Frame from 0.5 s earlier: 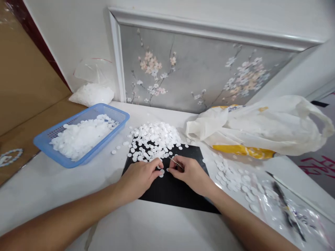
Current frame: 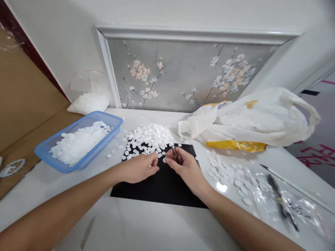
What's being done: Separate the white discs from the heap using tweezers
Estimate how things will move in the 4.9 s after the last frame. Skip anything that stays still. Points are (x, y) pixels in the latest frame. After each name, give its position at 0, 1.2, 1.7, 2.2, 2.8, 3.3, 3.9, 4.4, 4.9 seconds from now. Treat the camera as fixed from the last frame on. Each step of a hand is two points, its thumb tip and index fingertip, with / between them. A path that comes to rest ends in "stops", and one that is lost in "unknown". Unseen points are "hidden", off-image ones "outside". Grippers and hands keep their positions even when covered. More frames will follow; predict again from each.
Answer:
metal tweezers: (176, 155) (156, 170) (158, 172) (168, 189) (175, 159) (166, 167) (169, 173) (170, 168) (173, 161)
left hand: (158, 170)/(153, 170) (154, 168)/(153, 171) (154, 169)/(154, 173) (124, 137)/(124, 144) (122, 143)/(124, 140) (156, 177)/(157, 156) (150, 175)/(154, 172) (148, 172)/(154, 173) (148, 171)/(155, 165)
right hand: (166, 158)/(168, 158) (162, 171)/(153, 163) (162, 172)/(153, 165) (157, 183)/(153, 179) (169, 157)/(167, 159) (159, 167)/(162, 171) (162, 177)/(165, 179) (162, 169)/(161, 171) (168, 162)/(165, 165)

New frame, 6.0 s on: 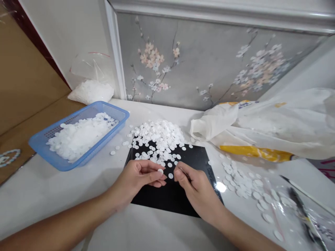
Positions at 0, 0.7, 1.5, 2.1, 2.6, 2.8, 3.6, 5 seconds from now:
metal tweezers: (183, 172) (168, 173) (169, 170) (182, 171) (177, 181) (169, 180) (176, 175) (171, 182)
left hand: (165, 174)/(164, 172) (164, 171)/(163, 172) (164, 173)/(164, 172) (149, 159)/(151, 161) (155, 176)/(157, 178) (154, 172)/(153, 176) (154, 161)/(158, 166) (154, 162)/(158, 165)
right hand: (174, 168)/(174, 179) (172, 176)/(162, 163) (173, 173)/(163, 164) (174, 170)/(172, 174) (166, 183)/(173, 189) (165, 180)/(166, 184) (167, 174)/(164, 179) (167, 188)/(171, 188)

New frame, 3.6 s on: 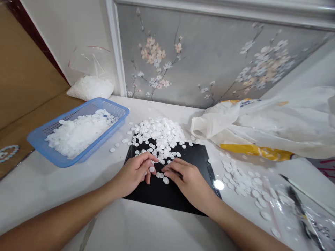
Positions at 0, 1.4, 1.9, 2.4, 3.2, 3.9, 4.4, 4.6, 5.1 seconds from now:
metal tweezers: (175, 172) (171, 179) (170, 167) (160, 161) (186, 171) (180, 175) (184, 173) (173, 176) (187, 178)
left hand: (154, 159)/(158, 164) (153, 159)/(158, 163) (152, 158)/(155, 156) (143, 145)/(146, 162) (155, 174)/(154, 165) (164, 176)/(165, 178) (159, 176)/(160, 179) (160, 179)/(160, 174) (157, 172)/(163, 174)
right hand: (166, 171)/(164, 176) (166, 185)/(170, 185) (161, 169)/(160, 173) (149, 160)/(147, 162) (175, 170)/(173, 173) (174, 180)/(178, 183) (173, 171)/(173, 176) (166, 177)/(165, 177) (177, 176)/(176, 180)

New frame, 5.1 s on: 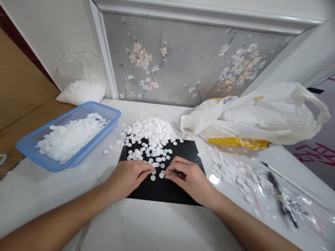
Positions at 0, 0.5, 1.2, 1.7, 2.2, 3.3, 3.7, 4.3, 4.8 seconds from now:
metal tweezers: (178, 174) (171, 176) (171, 166) (161, 168) (160, 170) (160, 172) (177, 156) (170, 172) (165, 173)
left hand: (150, 170)/(156, 172) (152, 170)/(156, 169) (158, 169)/(151, 171) (156, 166)/(155, 170) (156, 167)/(153, 170) (157, 170)/(156, 173) (152, 163)/(151, 166) (146, 156)/(142, 170) (153, 179)/(151, 178)
right hand: (168, 172)/(167, 176) (164, 176)/(161, 176) (168, 169)/(161, 163) (167, 174)/(158, 160) (166, 176)/(156, 163) (166, 175)/(156, 164) (177, 158)/(172, 152) (164, 174)/(165, 176) (162, 174)/(163, 178)

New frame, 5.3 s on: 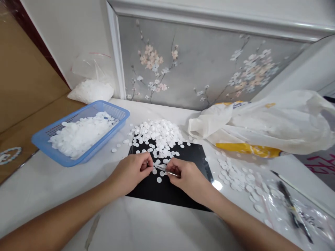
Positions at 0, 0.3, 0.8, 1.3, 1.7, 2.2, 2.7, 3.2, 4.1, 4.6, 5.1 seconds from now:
metal tweezers: (169, 172) (165, 172) (175, 165) (164, 176) (171, 178) (177, 164) (173, 174) (179, 166) (180, 170) (179, 166) (182, 156)
left hand: (152, 168)/(151, 170) (151, 169)/(153, 172) (155, 170)/(154, 172) (156, 162)/(155, 158) (161, 166)/(157, 171) (148, 148)/(146, 160) (153, 164)/(152, 165) (157, 167)/(157, 170) (164, 178)/(165, 182) (150, 150)/(155, 153) (158, 170)/(163, 172)
right hand: (170, 174)/(170, 175) (162, 174)/(163, 174) (170, 170)/(172, 176) (164, 179)/(163, 185) (165, 176)/(164, 180) (171, 162)/(166, 163) (168, 176)/(169, 177) (173, 168)/(171, 171) (174, 176)/(176, 177) (172, 167)/(172, 168) (176, 157)/(172, 161)

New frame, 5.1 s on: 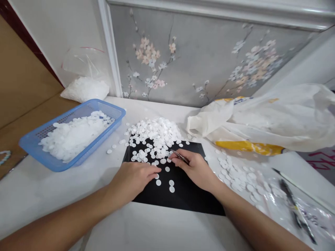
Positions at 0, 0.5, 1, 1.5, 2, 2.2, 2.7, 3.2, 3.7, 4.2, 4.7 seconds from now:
metal tweezers: (180, 157) (179, 160) (177, 166) (175, 165) (178, 166) (174, 179) (171, 185) (170, 192) (165, 172) (207, 171) (176, 180)
left hand: (155, 172)/(160, 173) (156, 174)/(157, 180) (148, 158)/(151, 163) (152, 174)/(150, 175) (154, 165)/(148, 169) (157, 168)/(154, 173) (150, 159)/(152, 167) (148, 160)/(149, 168) (143, 148)/(137, 164) (157, 175)/(156, 175) (150, 161)/(144, 168)
right hand: (173, 158)/(170, 161) (172, 161)/(170, 163) (170, 171)/(171, 173) (169, 170)/(172, 171) (175, 174)/(176, 174) (175, 187)/(176, 185) (173, 190)/(174, 190) (176, 193)/(177, 196) (156, 172)/(159, 176) (197, 174)/(202, 179) (169, 179)/(167, 183)

